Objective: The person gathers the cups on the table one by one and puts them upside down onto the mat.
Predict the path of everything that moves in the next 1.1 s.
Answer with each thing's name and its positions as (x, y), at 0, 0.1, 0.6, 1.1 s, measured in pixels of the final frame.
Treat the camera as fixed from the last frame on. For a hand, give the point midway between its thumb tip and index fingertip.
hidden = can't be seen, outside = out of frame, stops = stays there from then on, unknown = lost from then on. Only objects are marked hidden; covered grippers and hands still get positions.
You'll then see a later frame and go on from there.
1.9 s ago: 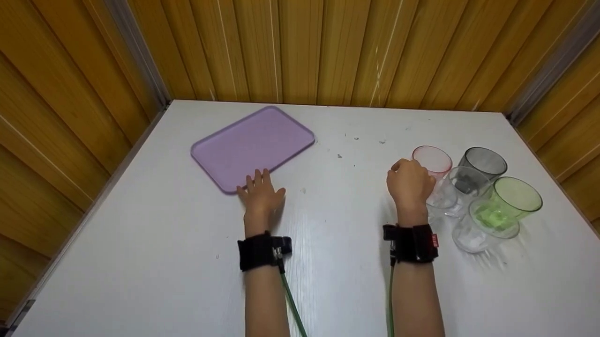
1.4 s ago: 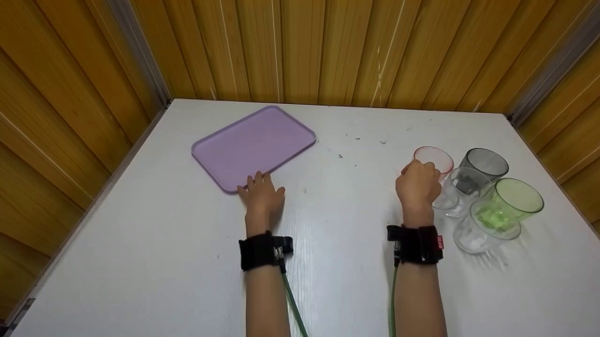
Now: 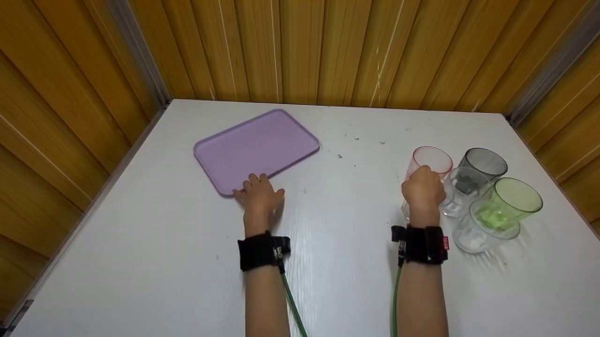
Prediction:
purple tray: (257, 152) (258, 153) (263, 153) (269, 156)

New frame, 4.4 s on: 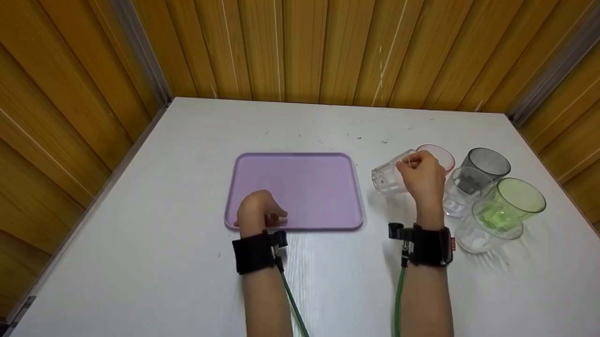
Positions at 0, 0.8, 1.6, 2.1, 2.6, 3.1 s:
clear faceted cup: (395, 173) (380, 176) (361, 174) (355, 173) (351, 172) (349, 171)
left hand: (287, 222) (291, 184) (306, 177) (326, 180) (341, 183) (343, 185)
right hand: (408, 164) (393, 165) (376, 162) (372, 163) (368, 161) (366, 161)

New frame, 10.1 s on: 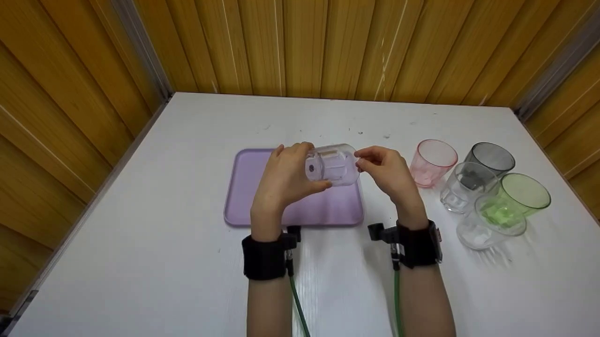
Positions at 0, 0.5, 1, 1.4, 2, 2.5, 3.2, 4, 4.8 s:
right hand: (362, 161) (360, 162) (359, 163) (358, 163) (355, 165) (352, 167) (351, 168) (350, 170) (345, 172)

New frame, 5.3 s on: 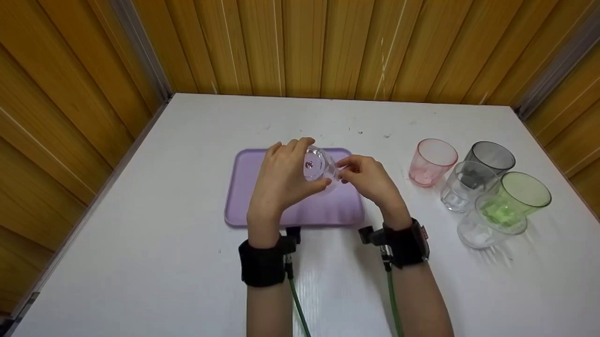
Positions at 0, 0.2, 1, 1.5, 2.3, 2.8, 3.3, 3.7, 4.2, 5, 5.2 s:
right hand: (343, 173) (343, 173) (340, 174) (339, 175) (339, 177) (337, 178) (335, 179) (335, 181) (335, 185) (334, 182) (335, 179)

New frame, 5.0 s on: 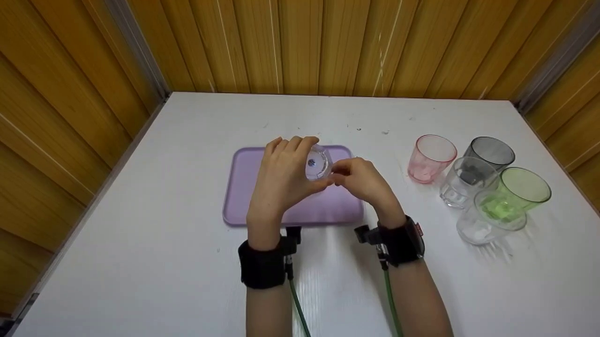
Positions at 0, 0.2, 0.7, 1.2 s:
clear faceted cup: (314, 164) (312, 164) (308, 164) (300, 166)
left hand: (329, 164) (327, 164) (322, 165) (313, 167)
right hand: (333, 180) (334, 177) (341, 175) (354, 169)

